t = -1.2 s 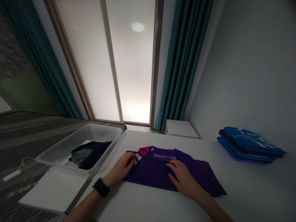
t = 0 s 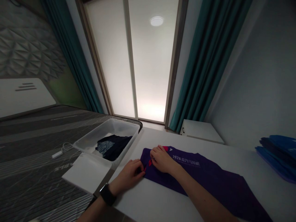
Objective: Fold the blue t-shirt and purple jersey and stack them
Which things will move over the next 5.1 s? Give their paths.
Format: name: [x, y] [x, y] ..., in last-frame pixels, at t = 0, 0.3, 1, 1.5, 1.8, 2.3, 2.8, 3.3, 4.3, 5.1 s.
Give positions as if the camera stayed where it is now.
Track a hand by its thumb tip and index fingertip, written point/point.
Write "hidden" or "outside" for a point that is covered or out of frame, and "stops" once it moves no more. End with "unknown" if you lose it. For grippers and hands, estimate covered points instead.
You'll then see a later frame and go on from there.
purple jersey: [190, 176] [189, 177] [185, 173] [186, 173] [185, 173] [185, 173] [184, 174] [185, 174] [185, 173] [188, 174]
left hand: [144, 172]/[143, 173] [143, 167]/[143, 170] [161, 148]/[159, 150] [158, 148]/[156, 151] [158, 148]/[157, 150] [159, 146]/[160, 144] [160, 150]/[161, 148] [162, 151]/[162, 147] [158, 151]/[159, 150] [158, 148]/[156, 148]
right hand: [153, 159]/[151, 159] [158, 156]/[154, 151] [215, 162]/[217, 165] [220, 163]/[214, 156] [220, 164]/[215, 157] [218, 164]/[214, 155] [220, 167]/[211, 160] [220, 168]/[211, 162] [218, 169]/[211, 163] [225, 167]/[222, 167]

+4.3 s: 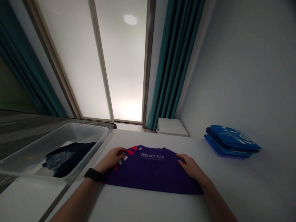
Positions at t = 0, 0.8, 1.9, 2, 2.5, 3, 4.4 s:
left hand: [126, 154]/[128, 152] [126, 151]/[124, 152] [127, 154]/[126, 156] [127, 153]/[125, 156] [126, 153]/[127, 155] [125, 153]/[127, 152] [134, 162]/[136, 151]
right hand: [179, 160]/[174, 156] [182, 157]/[181, 157] [179, 163]/[179, 164] [180, 163]/[181, 165] [181, 163]/[178, 160] [180, 161]/[178, 158] [166, 170]/[170, 158]

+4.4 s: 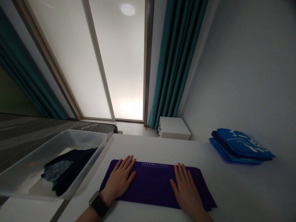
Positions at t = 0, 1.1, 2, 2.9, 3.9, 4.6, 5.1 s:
left hand: [135, 172]/[137, 159] [160, 180]/[163, 164] [200, 188]/[204, 187] [191, 174]/[194, 175] [208, 189]/[208, 180] [209, 193]/[205, 173] [204, 205]/[195, 173]
right hand: [170, 180]/[174, 166] [200, 184]/[195, 171] [216, 198]/[215, 202] [215, 201]/[216, 211] [217, 203]/[211, 198] [219, 203]/[212, 196] [195, 182]/[189, 168]

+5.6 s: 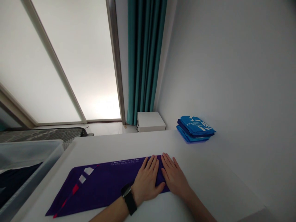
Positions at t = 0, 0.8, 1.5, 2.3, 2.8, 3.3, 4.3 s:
left hand: [166, 184]/[161, 161] [160, 180]/[155, 157] [156, 175]/[156, 158] [156, 175]/[156, 158] [154, 176]/[156, 158] [173, 185]/[167, 161] [153, 174]/[153, 159]
right hand: [162, 168]/[160, 156] [167, 165]/[163, 155] [157, 171]/[156, 158] [161, 168]/[162, 156] [164, 168]/[163, 155] [177, 160]/[175, 151] [157, 167]/[154, 155]

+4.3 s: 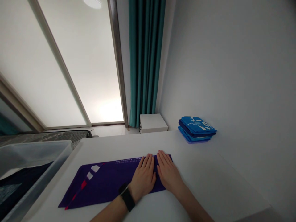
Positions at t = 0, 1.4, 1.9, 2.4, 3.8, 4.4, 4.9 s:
purple jersey: [125, 178] [131, 178] [127, 179] [129, 178] [132, 178] [137, 173] [140, 173]
left hand: [155, 173]/[155, 158] [134, 173]/[133, 159] [113, 173]/[112, 160] [98, 174]/[100, 161] [125, 200]/[137, 176] [130, 200]/[135, 174] [136, 201]/[137, 175]
right hand: [159, 166]/[156, 155] [138, 172]/[136, 159] [136, 174]/[136, 160] [137, 174]/[137, 160] [147, 159]/[149, 147] [141, 155]/[144, 145] [136, 159]/[142, 149]

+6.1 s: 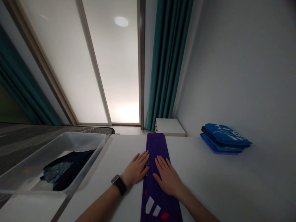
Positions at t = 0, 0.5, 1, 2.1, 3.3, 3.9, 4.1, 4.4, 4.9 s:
left hand: [149, 168]/[151, 155] [148, 185]/[151, 165] [148, 191]/[151, 170] [146, 213]/[146, 211] [142, 209]/[145, 213] [149, 208]/[147, 213] [147, 208]/[148, 212] [144, 210]/[146, 213] [139, 211]/[142, 213]
right hand: [153, 173]/[155, 159] [149, 191]/[151, 168] [149, 193]/[151, 172] [157, 185]/[152, 179] [154, 214]/[150, 213] [157, 207]/[154, 211] [159, 209]/[153, 211] [161, 214]/[149, 210] [161, 219]/[147, 215]

